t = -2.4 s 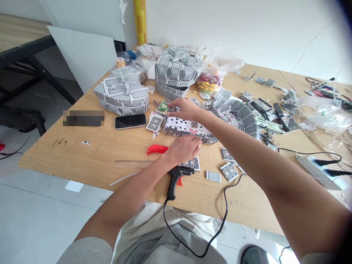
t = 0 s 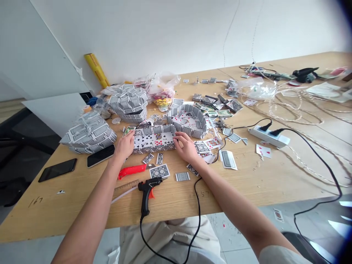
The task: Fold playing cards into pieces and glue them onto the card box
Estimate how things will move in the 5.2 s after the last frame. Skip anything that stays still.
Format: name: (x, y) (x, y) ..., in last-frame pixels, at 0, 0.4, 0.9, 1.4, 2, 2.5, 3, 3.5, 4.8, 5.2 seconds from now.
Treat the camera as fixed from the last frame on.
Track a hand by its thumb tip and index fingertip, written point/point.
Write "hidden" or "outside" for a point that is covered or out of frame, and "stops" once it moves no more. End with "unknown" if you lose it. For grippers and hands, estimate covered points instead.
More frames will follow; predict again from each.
black hot glue gun: (147, 189) (147, 189) (147, 189) (147, 189) (147, 189) (154, 182) stops
folded patterned card piece: (193, 169) (193, 169) (193, 169) (193, 169) (195, 168) (185, 135) (186, 136) (185, 145) (173, 149) (174, 148)
left hand: (132, 137)/(135, 131) (133, 138)/(136, 132) (133, 149)/(134, 148) (135, 172)/(136, 167) (149, 192)/(149, 180) (159, 181)/(159, 174) (142, 153)/(142, 155) (145, 166)/(146, 168) (159, 169)/(156, 167) (159, 167)/(157, 168)
right hand: (174, 140)/(172, 140) (175, 141)/(173, 141) (177, 141)/(174, 141) (200, 128)/(196, 126) (190, 172)/(190, 161) (180, 143)/(184, 129) (187, 134)/(182, 130) (186, 132)/(177, 140) (172, 155)/(168, 144) (168, 154)/(169, 146)

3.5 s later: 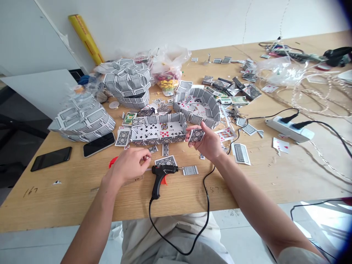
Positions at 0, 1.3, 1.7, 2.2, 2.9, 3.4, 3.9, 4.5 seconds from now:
two of diamonds playing card: (166, 161) (166, 161) (166, 161) (167, 153) (163, 148) (170, 146) stops
folded patterned card piece: (196, 136) (181, 139) (181, 139) (182, 141) (181, 144) hidden hidden hidden
left hand: (148, 158)/(149, 161) (163, 160)/(161, 159) (163, 158)/(161, 159) (163, 150)/(164, 153) (157, 146)/(157, 145) (168, 154)/(167, 148) (169, 154)/(166, 139) (165, 149)/(165, 142)
right hand: (200, 121)/(187, 130) (180, 147)/(176, 134) (176, 146)/(176, 136) (179, 141)/(176, 140) (175, 146)/(171, 141) (166, 157)/(170, 133) (167, 163)/(167, 143) (169, 150)/(169, 144)

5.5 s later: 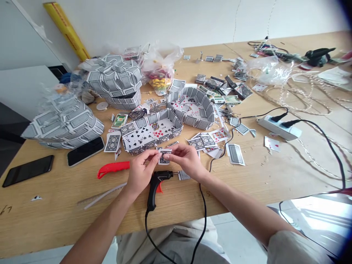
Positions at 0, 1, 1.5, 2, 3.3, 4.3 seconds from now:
right hand: (163, 159)/(167, 153) (163, 160)/(168, 154) (166, 152)/(166, 154) (166, 151)/(166, 154) (161, 160)/(166, 166) (165, 154)/(162, 148)

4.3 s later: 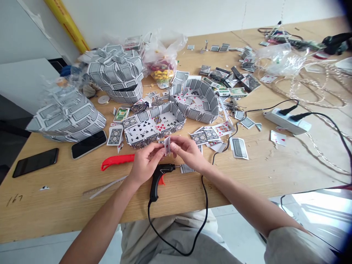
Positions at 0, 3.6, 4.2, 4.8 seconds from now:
two of diamonds playing card: (167, 146) (165, 153) (168, 157) (167, 159)
left hand: (166, 151)/(167, 150) (157, 147)/(158, 147) (161, 150)/(165, 148) (161, 152)/(167, 151)
right hand: (168, 147)/(164, 142) (170, 141)/(169, 131) (168, 148)/(168, 148) (167, 148)/(167, 151)

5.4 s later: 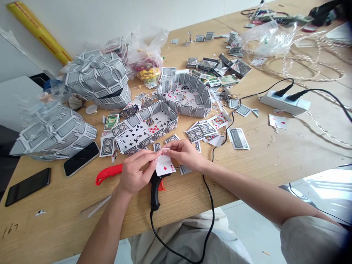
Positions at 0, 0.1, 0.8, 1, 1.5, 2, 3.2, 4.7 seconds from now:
left hand: (155, 159)/(163, 155) (154, 157)/(160, 153) (159, 154)/(159, 159) (158, 153)/(158, 159) (158, 153)/(159, 158) (160, 154)/(159, 158) (159, 155)/(156, 159) (157, 155)/(155, 163)
right hand: (161, 151)/(160, 153) (160, 154)/(159, 153) (161, 154)/(164, 149) (161, 156)/(163, 148) (160, 157)/(165, 147) (160, 156)/(164, 148) (161, 158)/(164, 151) (159, 159)/(162, 149)

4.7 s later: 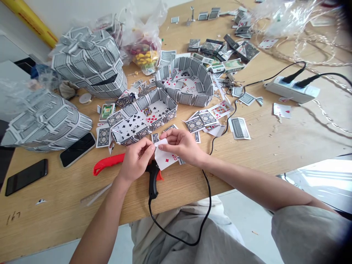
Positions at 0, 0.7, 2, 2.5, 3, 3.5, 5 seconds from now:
two of diamonds playing card: (165, 155) (168, 150) (166, 154) (164, 157) (165, 158) (165, 164) (165, 154)
left hand: (154, 145)/(152, 153) (159, 150)/(159, 163) (156, 149)/(152, 160) (155, 147)/(152, 156) (155, 149)/(152, 157) (155, 152)/(150, 161) (156, 152)/(150, 161)
right hand: (157, 149)/(160, 140) (160, 143)/(163, 135) (159, 148)/(162, 138) (157, 151)/(161, 143) (157, 153)/(160, 142) (156, 159)/(160, 145) (158, 145)/(161, 138)

